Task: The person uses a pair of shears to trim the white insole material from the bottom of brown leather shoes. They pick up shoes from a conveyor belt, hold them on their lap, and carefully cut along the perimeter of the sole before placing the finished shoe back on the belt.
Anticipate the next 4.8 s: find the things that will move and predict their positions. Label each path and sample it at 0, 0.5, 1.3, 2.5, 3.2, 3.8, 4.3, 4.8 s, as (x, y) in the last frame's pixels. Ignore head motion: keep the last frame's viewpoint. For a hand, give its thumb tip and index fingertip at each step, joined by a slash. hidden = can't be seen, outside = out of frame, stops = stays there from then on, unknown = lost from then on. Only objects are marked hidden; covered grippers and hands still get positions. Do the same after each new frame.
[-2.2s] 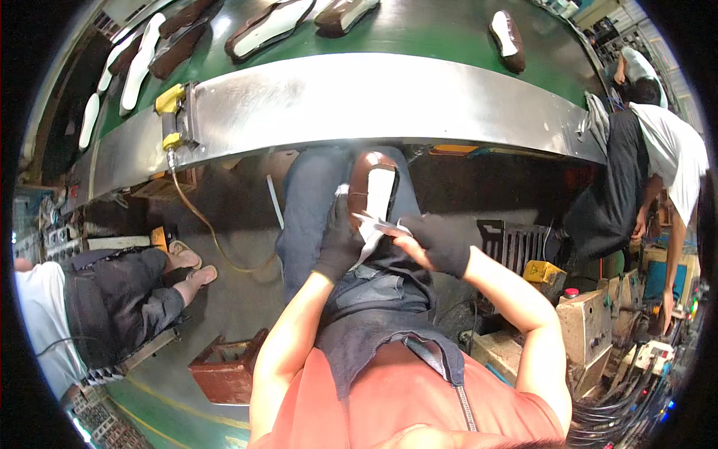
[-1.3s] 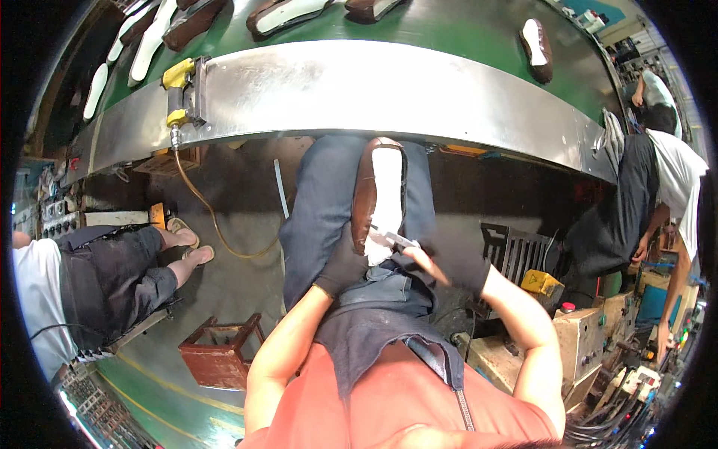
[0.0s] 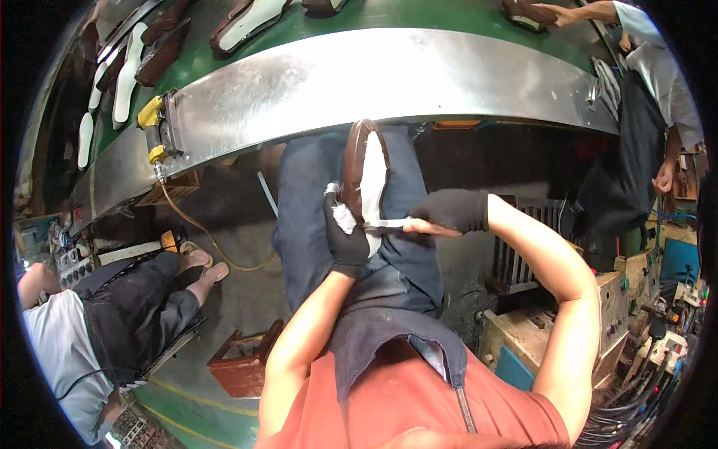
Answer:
metal shears (pliers-like hand tool): (395, 224) (354, 331) (367, 205) (427, 216) (419, 208) (391, 179) (382, 185) (413, 203)
brown leather shoe with white insole: (366, 183) (358, 185) (365, 185) (358, 191) (354, 204) outside stops
brown leather shoe with white insole: (324, 6) (324, 6) (324, 6) (324, 6) (324, 6) (324, 6) outside (301, 257)
left hand: (351, 209)/(337, 189) (349, 207)/(343, 183) (371, 219)/(362, 183) (366, 208)/(359, 182) (363, 252)/(350, 219) (390, 38)/(393, 22) outside (277, 238)/(257, 201)
right hand: (407, 231)/(426, 233) (376, 310)/(381, 294) (382, 219)/(397, 207) (436, 215)/(415, 239) (409, 221)/(402, 236) (389, 173)/(377, 201) (387, 166)/(375, 183) (419, 209)/(397, 229)

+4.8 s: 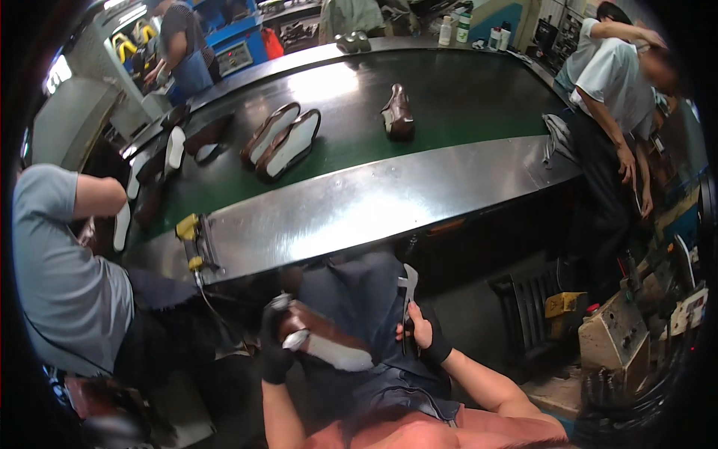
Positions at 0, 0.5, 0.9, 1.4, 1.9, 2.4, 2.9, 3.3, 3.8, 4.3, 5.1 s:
metal shears (pliers-like hand tool): (408, 301) (376, 320) (364, 312) (405, 407) (406, 402) (398, 287) (396, 301) (381, 280) (408, 332) (399, 336) (388, 319)
brown leather shoe with white insole: (323, 337) (344, 322) (337, 320) (335, 342) (347, 349) (364, 308) (362, 302) (359, 298) (359, 310) (358, 305) (372, 297)
left hand: (304, 332)/(288, 304) (320, 259)/(349, 263) (326, 268)/(360, 275) (366, 356)/(372, 342) (328, 331)/(358, 320) (364, 308)/(354, 290) (367, 298)/(356, 282) (363, 293)/(341, 280) (367, 332)/(360, 324) (368, 341)/(348, 318) (376, 332)/(361, 309)
right hand: (413, 304)/(399, 324) (384, 334)/(371, 343) (369, 325)/(367, 338) (406, 409)/(404, 395) (403, 403)/(402, 385) (405, 281)/(399, 299) (404, 312)/(417, 313) (398, 292)/(413, 288) (414, 335)/(417, 347) (402, 345)/(410, 350) (399, 326)/(412, 320)

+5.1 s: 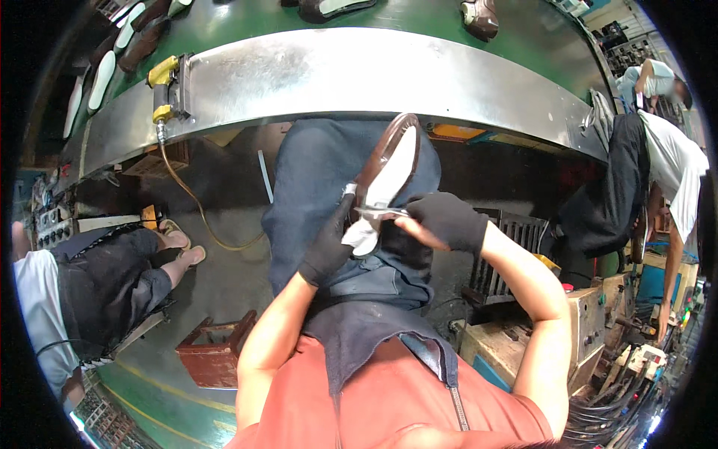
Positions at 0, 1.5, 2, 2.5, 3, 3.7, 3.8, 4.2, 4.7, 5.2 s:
metal shears (pliers-like hand tool): (387, 213) (383, 200) (391, 173) (405, 183) (422, 211) (396, 166) (398, 171) (398, 175) (406, 182) (372, 201)
brown leather shoe with white insole: (385, 180) (371, 177) (373, 184) (370, 182) (359, 183) outside stops
brown leather shoe with white insole: (339, 7) (339, 7) (339, 7) (339, 7) (339, 7) (339, 7) outside outside (315, 218) (364, 199)
left hand: (368, 226)/(354, 193) (378, 215)/(361, 157) (380, 179)/(374, 160) (373, 176)/(366, 160) (366, 196)/(354, 164) (383, 32)/(374, 6) (365, 15)/outside (336, 2)/(343, 4) (295, 192)/(284, 153) (330, 109)/(373, 135)
right hand: (400, 225)/(413, 222) (399, 220)/(410, 218) (409, 198)/(407, 205) (412, 197)/(415, 210) (429, 216)/(409, 244) (403, 162)/(389, 184) (402, 159)/(388, 179) (392, 166)/(381, 194) (414, 192)/(395, 214) (381, 215)/(368, 237)

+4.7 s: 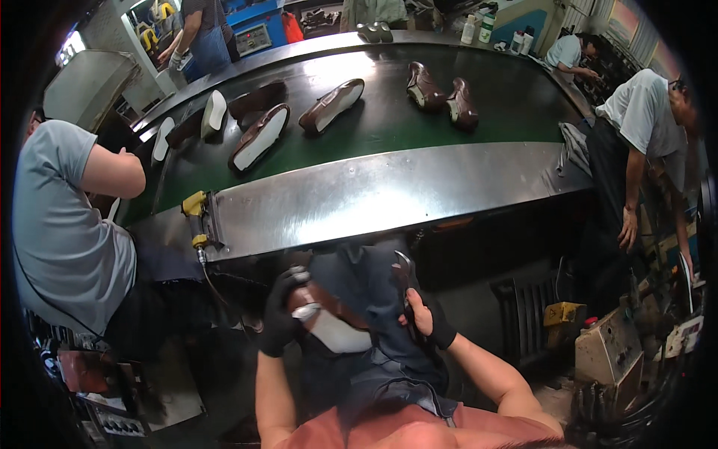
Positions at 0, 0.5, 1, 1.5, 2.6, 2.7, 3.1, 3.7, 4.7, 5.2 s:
metal shears (pliers-like hand tool): (405, 283) (377, 303) (382, 368) hidden (378, 296) (391, 305) (376, 302) (388, 330) (384, 326) (443, 309)
brown leather shoe with white insole: (329, 320) (360, 294) (363, 335) (375, 356) (371, 306) (375, 306) (373, 306) (378, 305) (378, 300) (323, 323)
left hand: (316, 304)/(304, 276) (331, 242)/(369, 254) (345, 347)/(349, 299) (378, 365)/(354, 314) (361, 302)/(352, 286) (363, 292)/(352, 279) (371, 313)/(346, 287) (367, 320)/(369, 312) (387, 337)/(363, 315) (315, 311)/(290, 275)
right hand: (412, 290)/(402, 310) (385, 313)/(379, 332) (371, 373)/(367, 365) (394, 391)/(382, 377) (389, 301)/(402, 306) (395, 299)/(411, 316) (387, 311)/(398, 315) (401, 331)/(405, 335) (393, 337)/(400, 335) (447, 322)/(449, 335)

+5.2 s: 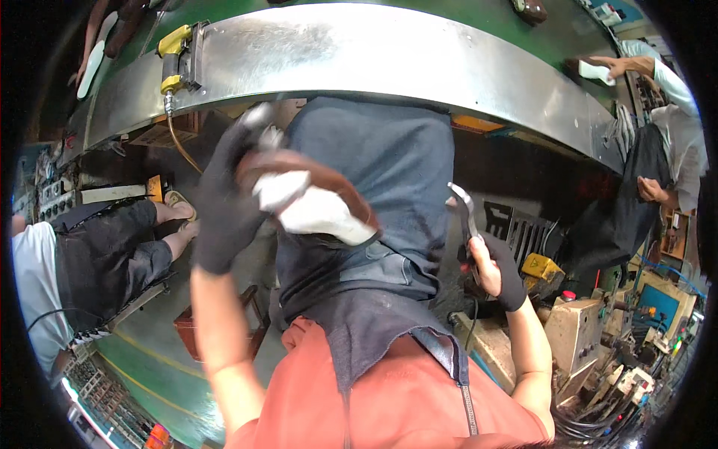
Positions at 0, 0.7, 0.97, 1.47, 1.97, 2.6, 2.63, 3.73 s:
metal shears (pliers-like hand tool): (468, 222) (400, 206) (403, 205) (386, 242) (412, 188) (391, 225) (372, 242) (432, 167)
brown leather shoe with white insole: (311, 200) (392, 167) (391, 162) (372, 160) (399, 168) (383, 168) (387, 168) (387, 180)
left hand: (311, 185)/(283, 127) (376, 217)/(356, 178) (369, 189)/(353, 160) (363, 179)/(338, 151) (395, 208)/(376, 148) (384, 162)/(368, 136) (381, 161)/(369, 137) (403, 207)/(390, 149)
right hand: (470, 241)/(464, 256) (410, 222)/(426, 220) (421, 219)/(430, 223) (406, 256)/(423, 260) (427, 209)/(436, 208) (432, 233)/(451, 225) (415, 247)/(430, 232) (440, 186)/(443, 193)

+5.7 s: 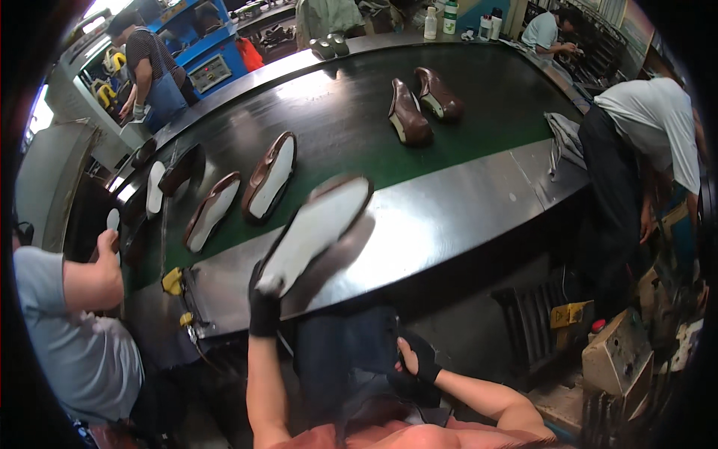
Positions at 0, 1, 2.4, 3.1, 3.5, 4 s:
metal shears (pliers-like hand tool): (398, 342) (348, 366) (376, 348) (349, 381) (388, 364) (380, 355)
brown leather shoe with white insole: (315, 233) (311, 415) (348, 372) (342, 377) (346, 381) (346, 372)
left hand: (285, 280)/(281, 264) (286, 355)/(327, 343) (358, 369)/(340, 351) (369, 351)/(345, 335) (371, 376)/(342, 347) (357, 352)/(332, 335)
right hand: (401, 341)/(395, 347) (355, 386)/(354, 391) (384, 358)/(400, 353) (373, 393)/(391, 381) (399, 374)/(410, 372) (393, 360)/(407, 364)

